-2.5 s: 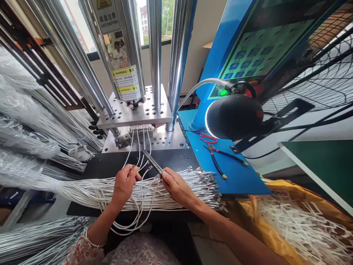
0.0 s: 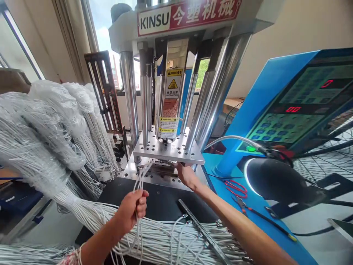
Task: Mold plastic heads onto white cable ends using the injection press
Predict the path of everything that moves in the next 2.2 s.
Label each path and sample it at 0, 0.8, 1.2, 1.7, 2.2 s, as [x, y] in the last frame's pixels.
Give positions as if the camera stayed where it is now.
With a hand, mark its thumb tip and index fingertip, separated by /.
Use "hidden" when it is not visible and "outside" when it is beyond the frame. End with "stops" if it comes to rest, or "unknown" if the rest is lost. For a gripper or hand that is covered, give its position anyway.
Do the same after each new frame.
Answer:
metal cable holder bar: [201, 230] [199, 223] [185, 188] hidden hidden
metal cable holder bar: [167, 163] [189, 200] stops
small bunch of white cables: [140, 190] [112, 210] hidden hidden hidden
small bunch of white cables: [172, 234] [179, 236] [181, 210] [164, 180] [164, 181]
left hand: [145, 186]/[146, 195] [126, 188]/[124, 176] [168, 191]/[174, 199] [166, 168]/[170, 172] [164, 167]/[162, 160]
right hand: [176, 166]/[176, 170] [213, 243]/[204, 233] [192, 193]/[192, 199] unknown

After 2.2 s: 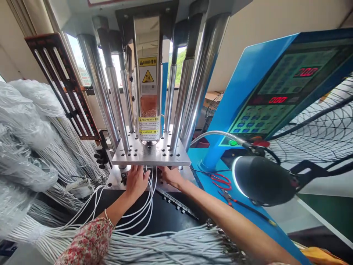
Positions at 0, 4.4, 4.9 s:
small bunch of white cables: [151, 190] [153, 205] [153, 205]
small bunch of white cables: hidden outside [167, 236]
left hand: [149, 173]/[147, 165] outside [161, 239]/[156, 245]
right hand: [159, 171]/[155, 163] outside [228, 261]/[213, 250]

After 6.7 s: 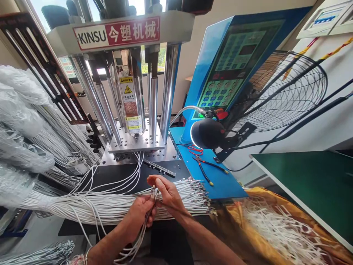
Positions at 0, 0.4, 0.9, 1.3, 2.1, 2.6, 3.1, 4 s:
metal cable holder bar: [160, 169] [158, 163] [158, 173] [150, 171] [151, 175] [146, 177] [148, 175] [146, 178]
small bunch of white cables: [149, 208] [141, 207] [142, 212] [141, 216] [140, 215] [141, 219] [140, 217] [139, 215]
left hand: [157, 196]/[157, 206] [157, 194]/[155, 195] [156, 187]/[157, 193] [157, 190]/[155, 199] [148, 185]/[149, 192] [153, 187]/[148, 201] [138, 180]/[141, 187] [135, 178]/[136, 182]
right hand: [154, 185]/[147, 185] [168, 171]/[165, 168] [164, 183]/[165, 184] [157, 179]/[160, 187] [157, 181]/[160, 189] [155, 184]/[159, 193] stops

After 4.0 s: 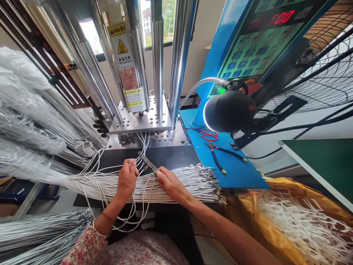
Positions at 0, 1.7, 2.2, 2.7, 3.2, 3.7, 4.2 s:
metal cable holder bar: hidden hidden hidden [145, 127] [154, 150] [162, 154] [162, 154]
metal cable holder bar: [148, 163] [168, 169] [170, 172] [170, 172] [170, 172] hidden hidden
small bunch of white cables: [143, 146] [140, 144] [139, 142] [139, 164] [139, 187] [140, 188] [142, 179]
small bunch of white cables: [142, 195] [154, 185] [157, 188] stops
left hand: [135, 162]/[138, 166] [140, 135]/[143, 142] [144, 137]/[148, 143] [144, 166]/[147, 179] [144, 192]/[148, 206] [142, 193]/[146, 204] [143, 186]/[146, 197]
right hand: [157, 171]/[161, 180] [168, 165]/[176, 173] unknown

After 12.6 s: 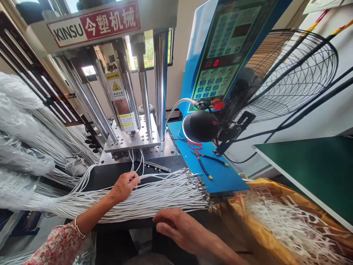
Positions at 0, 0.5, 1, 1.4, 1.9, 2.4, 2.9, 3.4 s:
metal cable holder bar: [157, 166] [157, 166] [157, 166] [157, 166] [152, 165] [147, 179] [144, 179] [145, 177]
small bunch of white cables: [140, 179] [151, 191] [149, 213] [129, 253] [134, 225] [137, 223] [142, 218] [142, 221]
left hand: [142, 178]/[139, 184] [153, 195]/[149, 201] [152, 212]/[154, 225] [154, 206]/[152, 225] [145, 195]/[148, 201] [149, 193]/[148, 201] [151, 194]/[152, 202] [153, 193]/[152, 202]
right hand: [160, 228]/[156, 231] [154, 193]/[145, 181] [156, 186]/[147, 191] [141, 206]/[135, 205] [164, 171]/[161, 173] [152, 185]/[154, 193] stops

